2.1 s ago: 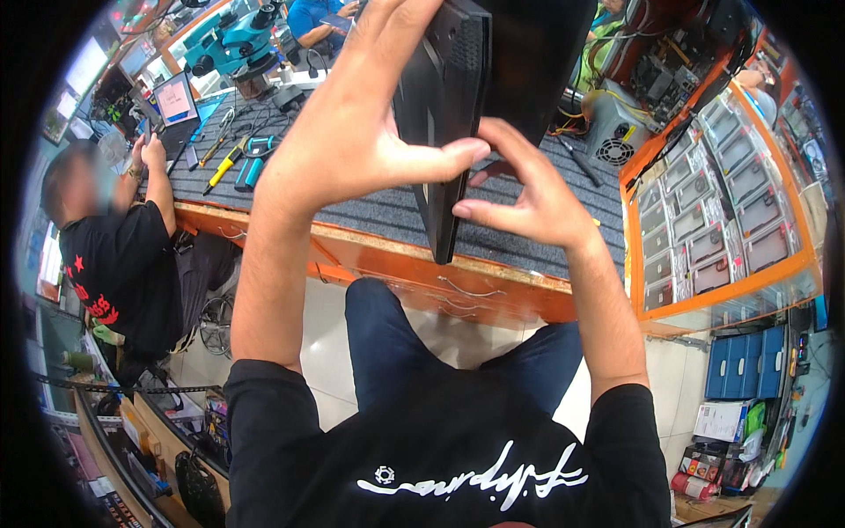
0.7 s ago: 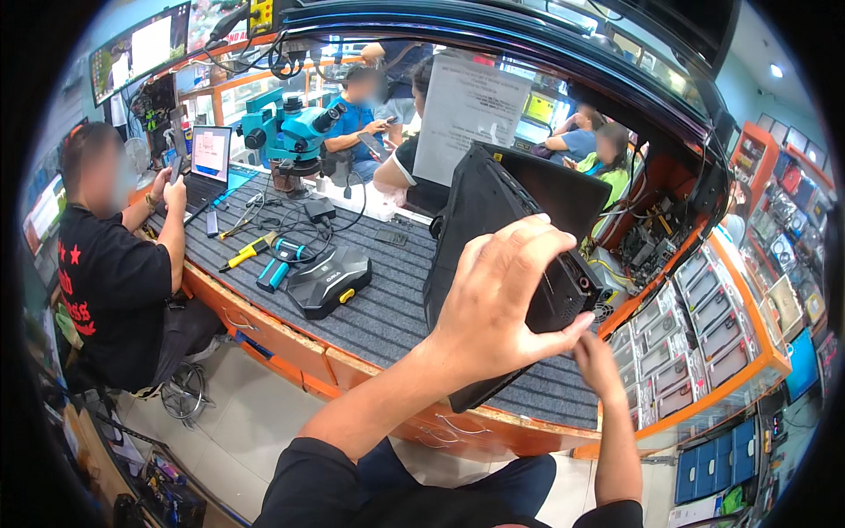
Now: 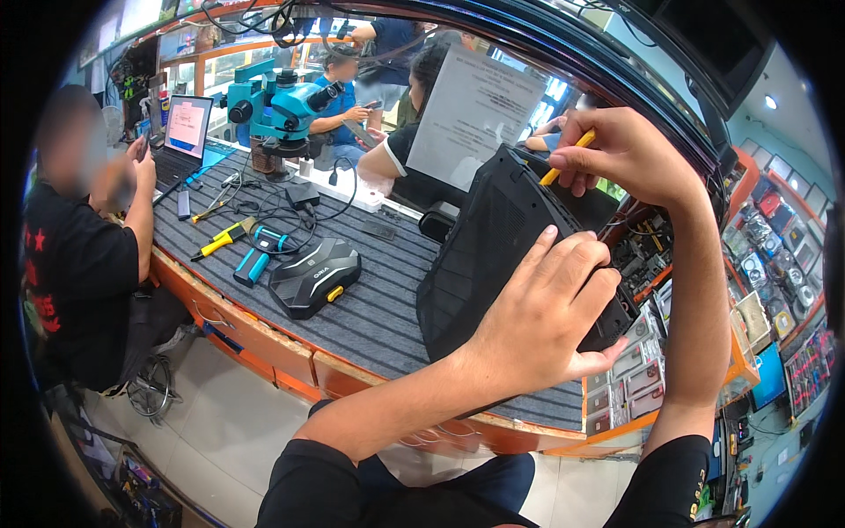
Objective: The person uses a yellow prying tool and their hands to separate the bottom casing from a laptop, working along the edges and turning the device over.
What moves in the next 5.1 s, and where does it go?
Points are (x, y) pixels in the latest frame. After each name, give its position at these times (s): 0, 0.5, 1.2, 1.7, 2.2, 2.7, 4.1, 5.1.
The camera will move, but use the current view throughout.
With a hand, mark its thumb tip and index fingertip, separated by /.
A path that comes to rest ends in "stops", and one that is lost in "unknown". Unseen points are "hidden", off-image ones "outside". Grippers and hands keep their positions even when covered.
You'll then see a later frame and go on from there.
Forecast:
black laptop with red keyboard: (502, 257) (500, 256) (504, 251) (503, 253) (499, 260) (502, 261) (575, 294) (563, 294)
yellow plastic prying tool: (568, 157) (563, 139) (549, 152) (515, 151) (506, 144) (498, 150) (631, 304) (648, 331)
left hand: (611, 338)/(614, 276) (612, 336)/(610, 280) (611, 336)/(608, 278) (609, 337)/(608, 279) (613, 339)/(612, 277) (611, 336)/(609, 276) (573, 339)/(596, 276) (521, 223)/(500, 152)
right hand: (552, 153)/(565, 166) (537, 139)/(567, 148) (526, 155)/(539, 161) (512, 169)/(526, 155) (499, 162)/(505, 147) (496, 157)/(511, 147) (616, 319)/(613, 260) (634, 314)/(631, 280)

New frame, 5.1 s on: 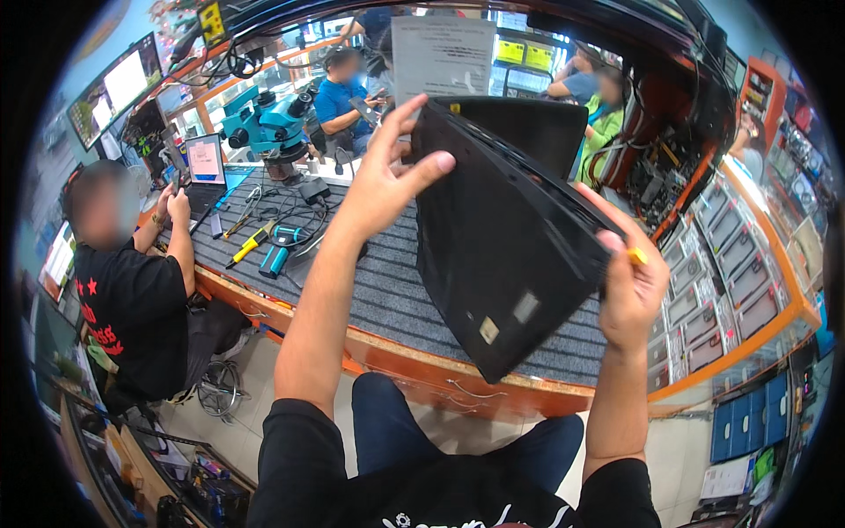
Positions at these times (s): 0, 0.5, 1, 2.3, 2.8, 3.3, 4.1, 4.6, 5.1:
black laptop with red keyboard: (508, 224) (535, 242) (546, 238) (534, 285) (511, 389) (523, 408) (521, 397) (548, 285) (535, 240)
yellow plastic prying tool: (635, 256) (686, 211) hidden hidden (697, 364) (681, 388) (681, 381) hidden hidden
left hand: (450, 161)/(423, 101) (449, 215)/(429, 140) (468, 227)/(435, 185) (489, 318)/(412, 210) (497, 461)/(396, 455) (516, 500)/(423, 470) (508, 488)/(434, 442) (506, 297)/(444, 205) (493, 210)/(445, 140)
right hand: (599, 235)/(588, 192) (683, 208)/(650, 186) (694, 216)/(657, 191) (712, 328)/(692, 301) (699, 416)/(675, 389) (683, 446)/(657, 413) (686, 437)/(657, 405) (702, 266)/(659, 260) (647, 249)/(617, 247)

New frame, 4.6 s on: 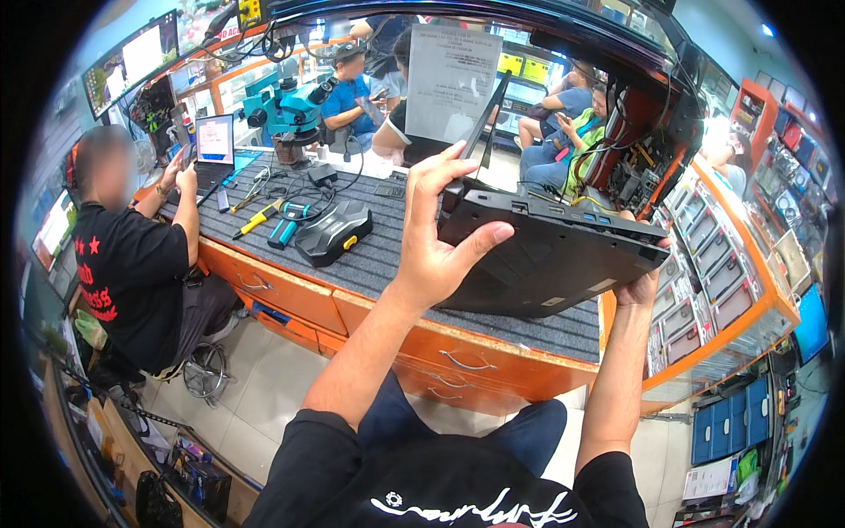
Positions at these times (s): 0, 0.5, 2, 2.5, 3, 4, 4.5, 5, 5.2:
black laptop with red keyboard: (541, 240) (529, 217) (546, 255) (531, 330) (526, 346) (535, 226) (525, 212) (510, 209) (510, 211)
left hand: (511, 236)/(469, 163) (500, 177)/(466, 124) (514, 289)/(446, 206) (503, 384)/(441, 342) (503, 388)/(446, 370) (503, 208)/(476, 143) (485, 176)/(474, 124) (481, 150)/(476, 125) (478, 128)/(478, 129)
right hand: (671, 238)/(634, 234) (627, 237)/(600, 235) (641, 300)/(668, 268) (631, 376)/(659, 353) (624, 391)/(655, 370) (628, 223)/(647, 202) (575, 202)/(595, 164) (535, 173)/(575, 159) (530, 172)/(576, 159)

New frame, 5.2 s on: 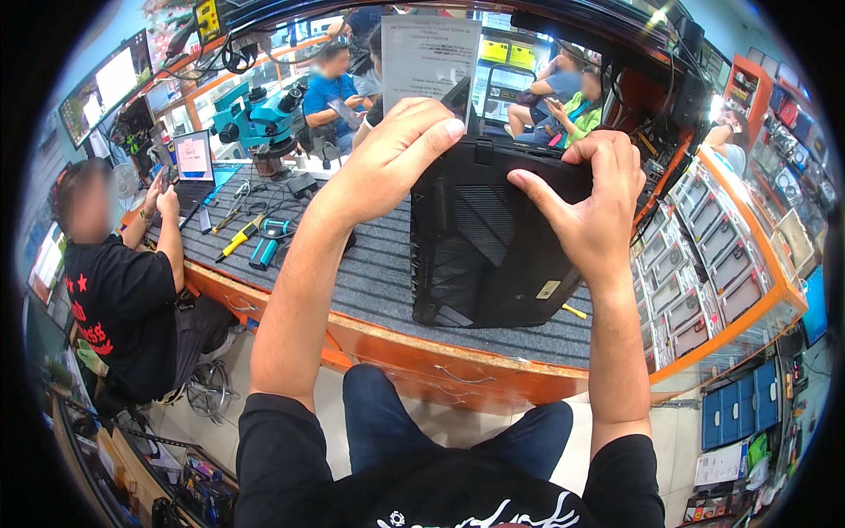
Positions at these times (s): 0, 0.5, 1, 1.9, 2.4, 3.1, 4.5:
black laptop with red keyboard: (495, 227) (490, 222) (485, 225) (480, 228) (511, 218) (538, 220) (485, 294)
left hand: (450, 132)/(452, 131) (444, 124)/(449, 132) (445, 138)/(445, 140) (449, 128)/(461, 121) (451, 294)/(419, 246) (409, 155)/(413, 159) (335, 303)/(327, 255)
right hand: (516, 178)/(571, 160) (524, 188)/(555, 133) (512, 201)/(537, 154) (510, 176)/(537, 158) (647, 206)/(644, 180) (648, 250)/(629, 231) (597, 370)/(580, 338)

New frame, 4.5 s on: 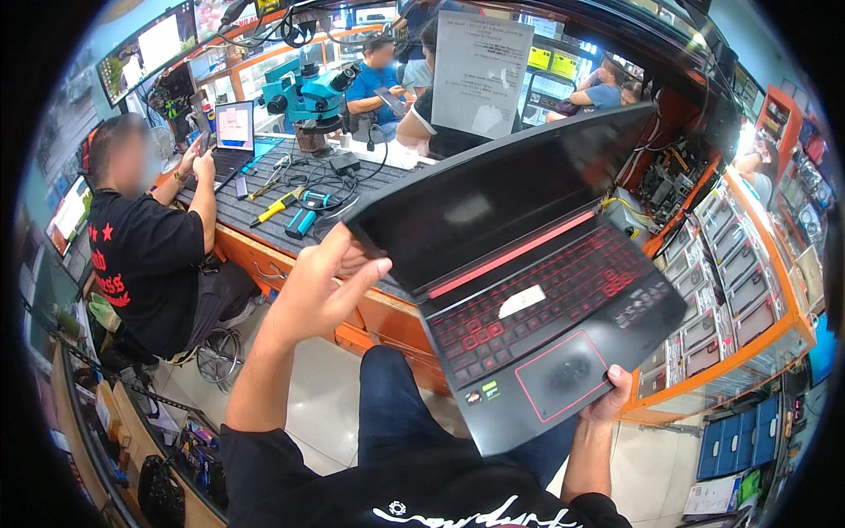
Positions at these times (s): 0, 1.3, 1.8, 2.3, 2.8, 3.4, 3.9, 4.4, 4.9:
black laptop with red keyboard: (522, 277) (571, 181) (573, 175) (549, 162) (515, 167) (477, 205) (540, 201) (550, 208) (537, 203)
left hand: (380, 266)/(377, 219) (584, 287)/(624, 179) (596, 266)/(631, 200) (576, 242)/(601, 188) (543, 188)/(537, 158) (343, 99)/(381, 93) (546, 257)/(557, 173) (531, 235)/(534, 139) (521, 240)/(494, 129)
right hand: (616, 369)/(602, 337) (552, 315)/(603, 224) (565, 297)/(616, 225) (626, 162)/(627, 136) (549, 103)/(554, 101) (577, 132)/(591, 160) (596, 176)/(576, 149) (585, 174)/(569, 150) (580, 176)/(567, 150)

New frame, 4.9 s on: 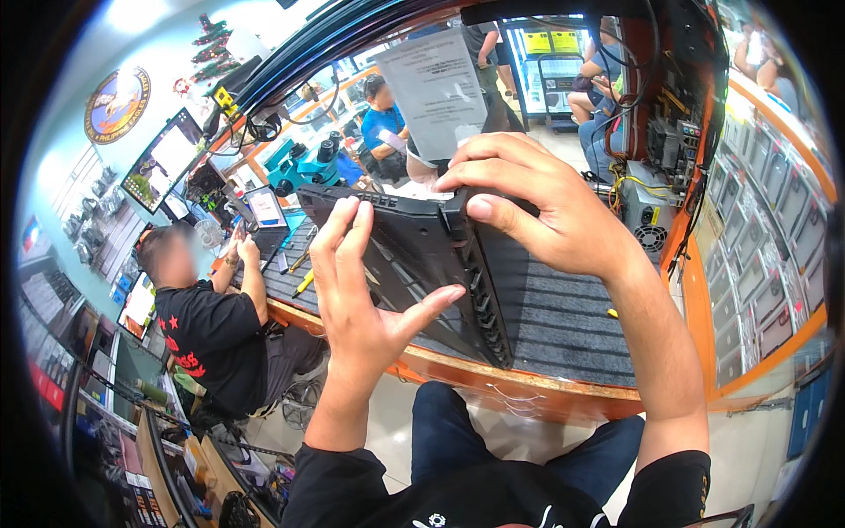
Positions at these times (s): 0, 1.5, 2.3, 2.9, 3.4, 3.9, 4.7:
black laptop with red keyboard: (436, 257) (449, 261) (455, 263) (456, 263) (457, 264) (457, 263) (467, 249)
left hand: (454, 291)/(362, 204) (453, 260)/(376, 219) (442, 266)/(370, 227) (440, 262)/(371, 225) (437, 262)/(371, 224) (435, 266)/(368, 226) (430, 265)/(363, 223)
right hand: (473, 210)/(454, 184) (472, 212)/(455, 191) (468, 219)/(454, 197) (468, 219)/(454, 195) (469, 218)/(454, 192) (469, 219)/(453, 197) (504, 223)/(490, 194)

